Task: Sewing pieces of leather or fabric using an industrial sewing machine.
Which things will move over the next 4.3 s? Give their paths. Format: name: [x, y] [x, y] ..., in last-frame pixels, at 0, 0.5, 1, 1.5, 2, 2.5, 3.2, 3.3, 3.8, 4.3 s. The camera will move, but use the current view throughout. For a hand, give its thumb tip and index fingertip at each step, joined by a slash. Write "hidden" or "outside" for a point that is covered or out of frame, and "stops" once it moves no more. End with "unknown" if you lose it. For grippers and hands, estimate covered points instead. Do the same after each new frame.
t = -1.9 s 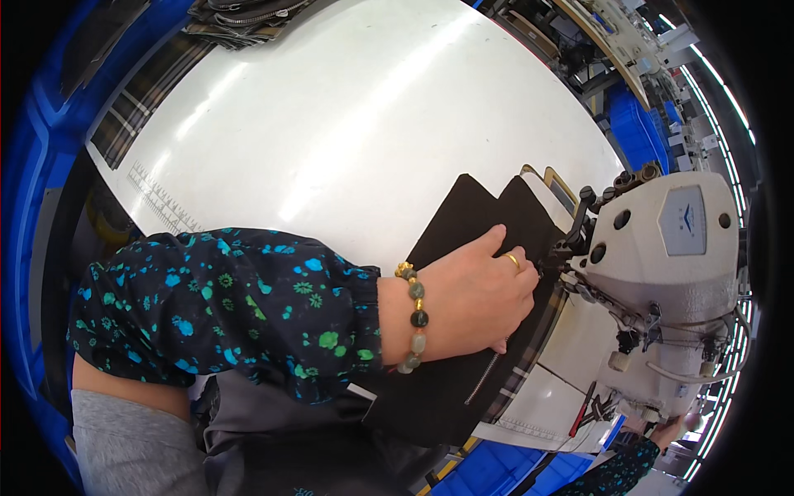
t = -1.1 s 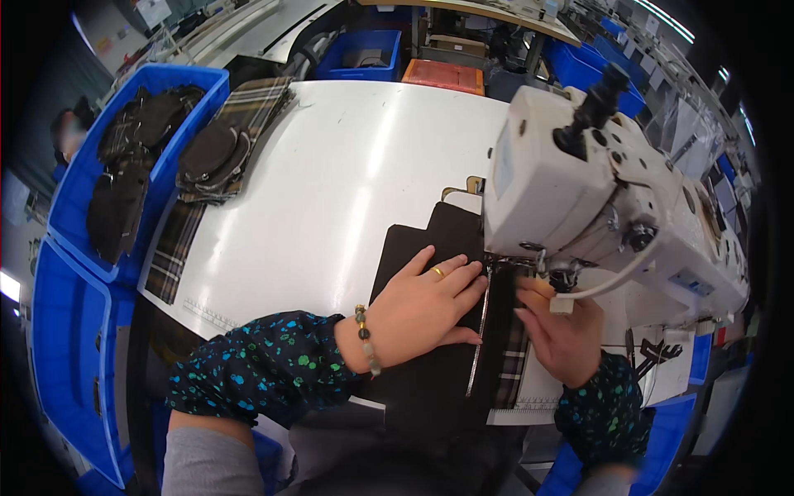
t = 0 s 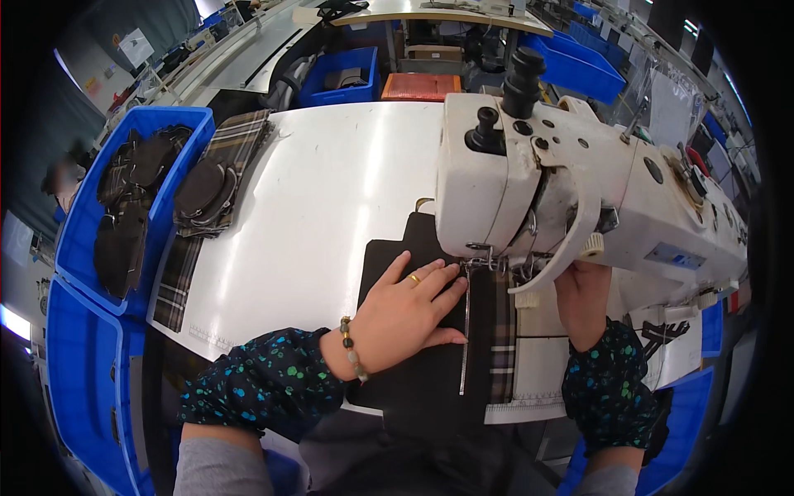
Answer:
dark fabric panel with zipper and plaid trim: [449, 322] [449, 324] [447, 318] [448, 320] [449, 315] [443, 305] [443, 273] [443, 269] [438, 271] [430, 257]
left hand: [460, 338]/[459, 282] [457, 339]/[459, 283] [456, 335]/[459, 278] [451, 337]/[458, 290] [450, 342]/[459, 294] [449, 384]/[454, 325] [449, 340]/[455, 282] [451, 337]/[456, 280] [444, 360]/[454, 311] [450, 341]/[458, 293]
right hand: [544, 259]/[539, 244] [485, 324]/[487, 291] [470, 347]/[471, 302] [472, 347]/[471, 298] [474, 331]/[480, 278] [470, 381]/[475, 325] [472, 341]/[477, 284] [473, 338]/[478, 284] [466, 370]/[474, 319] [471, 352]/[477, 299]

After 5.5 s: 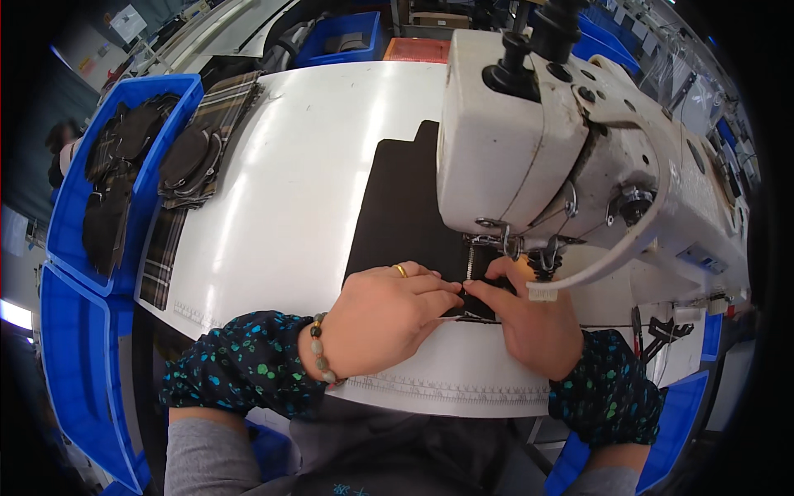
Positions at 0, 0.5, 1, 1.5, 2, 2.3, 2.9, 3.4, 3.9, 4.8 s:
dark fabric panel with zipper and plaid trim: [428, 229] [425, 231] [425, 229] [422, 231] [431, 210] [430, 209] [429, 207] [425, 204] [423, 203] [418, 197]
left hand: [425, 323]/[456, 302] [427, 333]/[453, 308] [448, 342]/[457, 304] [447, 326]/[458, 288] [457, 296]/[464, 265] [453, 309]/[461, 276] [453, 307]/[461, 273] [455, 300]/[459, 265] [455, 301]/[458, 267] [457, 293]/[461, 257]
right hand: [504, 305]/[474, 286] [498, 304]/[471, 286] [489, 327]/[475, 301] [490, 327]/[471, 302] [498, 303]/[476, 274] [501, 303]/[478, 274] [500, 304]/[480, 273] [505, 289]/[495, 268] [493, 291]/[481, 271] [489, 291]/[473, 258]

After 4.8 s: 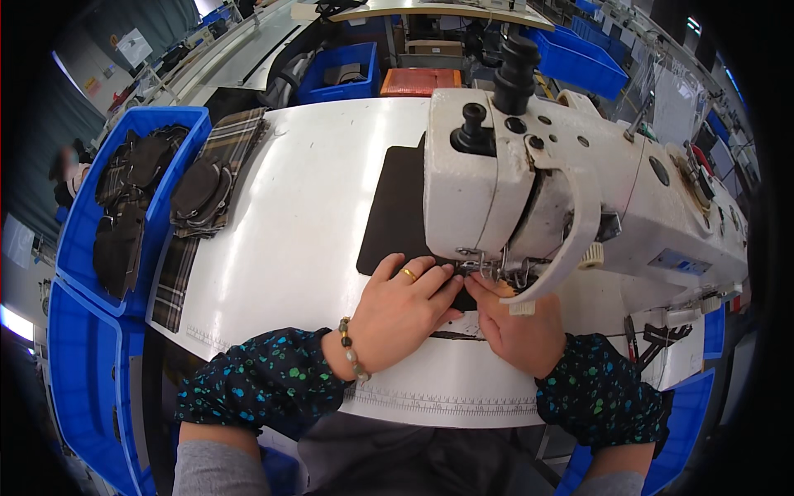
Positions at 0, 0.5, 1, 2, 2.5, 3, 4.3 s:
dark fabric panel with zipper and plaid trim: [416, 228] [409, 226] [392, 237] [453, 271] [443, 273] [516, 282] [554, 284]
left hand: [453, 314]/[456, 281] [454, 314]/[459, 281] [450, 314]/[457, 281] [439, 307]/[456, 276] [487, 328]/[484, 281] [458, 345]/[455, 315] [486, 303]/[521, 280]
right hand: [484, 311]/[468, 281] [592, 326]/[599, 301] unknown

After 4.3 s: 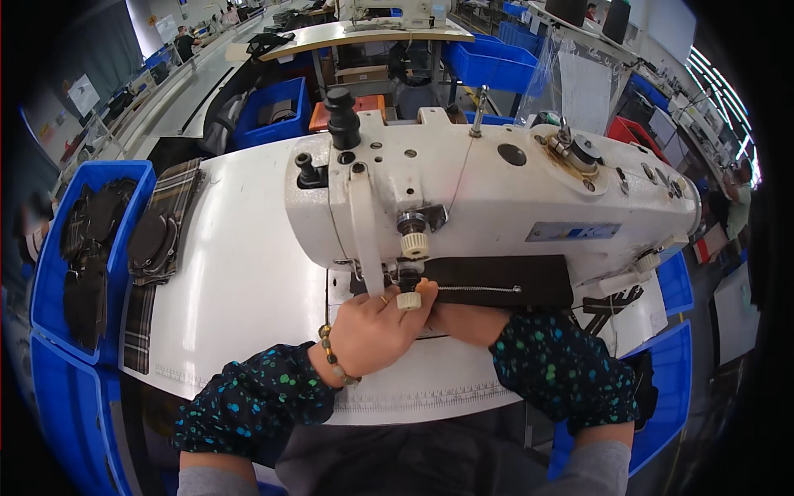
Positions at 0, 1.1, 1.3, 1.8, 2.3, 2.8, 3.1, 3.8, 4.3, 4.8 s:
dark fabric panel with zipper and plaid trim: [469, 280] [389, 283] [387, 284] [382, 281] [385, 280] [386, 281] [382, 277] [389, 277] [393, 279] [401, 277]
left hand: [404, 307]/[430, 281] [347, 298]/[349, 266] [341, 299]/[359, 271] [345, 292]/[357, 277] [349, 283]/[366, 261] [337, 275]/[351, 254] [340, 306]/[354, 284] [354, 294]/[357, 293] [372, 322]/[378, 293] [377, 320]/[384, 292]
right hand: [418, 321]/[415, 302] [412, 306]/[405, 289] [415, 304]/[405, 287] [419, 304]/[408, 291] [432, 301]/[408, 285] [420, 312]/[402, 289] [408, 324]/[397, 289] [419, 300]/[405, 275] [416, 309]/[409, 282] [709, 155]/[707, 152]

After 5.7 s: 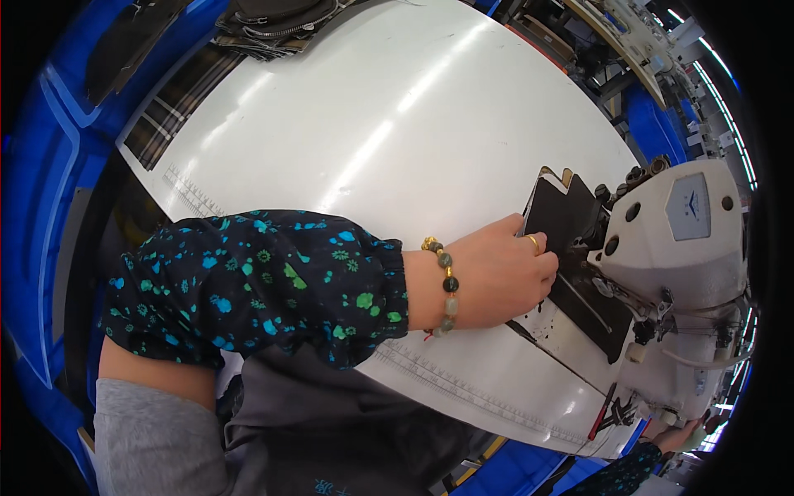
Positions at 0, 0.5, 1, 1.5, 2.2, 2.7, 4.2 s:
dark fabric panel with zipper and plaid trim: [573, 267] [575, 268] [576, 273] [560, 283] [557, 278] [555, 274] [555, 339]
right hand: [697, 420]/[697, 412] [689, 416]/[692, 413] [706, 415]/[703, 409] [666, 423]/[671, 406] [540, 298]/[549, 298] [540, 294]/[550, 292] [541, 348]/[545, 328]

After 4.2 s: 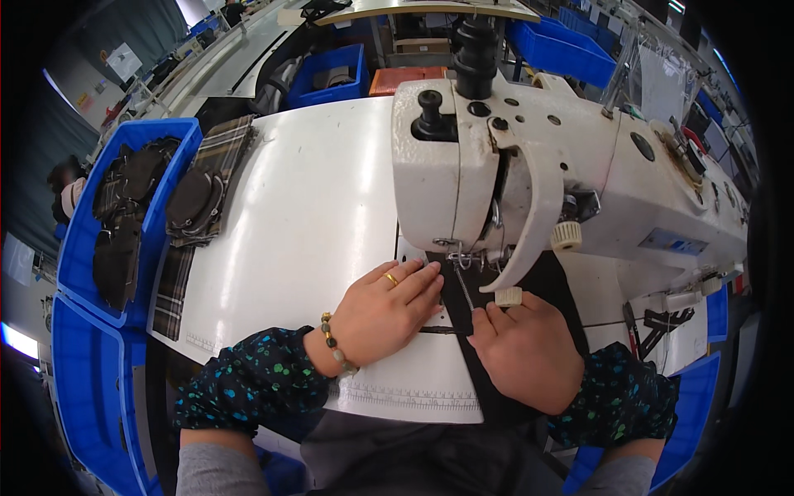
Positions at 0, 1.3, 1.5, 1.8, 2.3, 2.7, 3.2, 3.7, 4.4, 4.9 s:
dark fabric panel with zipper and plaid trim: [502, 316] [487, 345] [486, 341] [487, 339] [493, 329] [491, 326] [493, 324] [498, 323] [487, 340] [487, 341]
left hand: [433, 310]/[439, 282] [453, 344]/[451, 283] [454, 342]/[450, 280] [455, 346]/[453, 282] [465, 343]/[458, 281] [470, 341]/[461, 284] [470, 341]/[458, 283] [471, 344]/[462, 285] [448, 329]/[446, 282] [442, 331]/[439, 285]

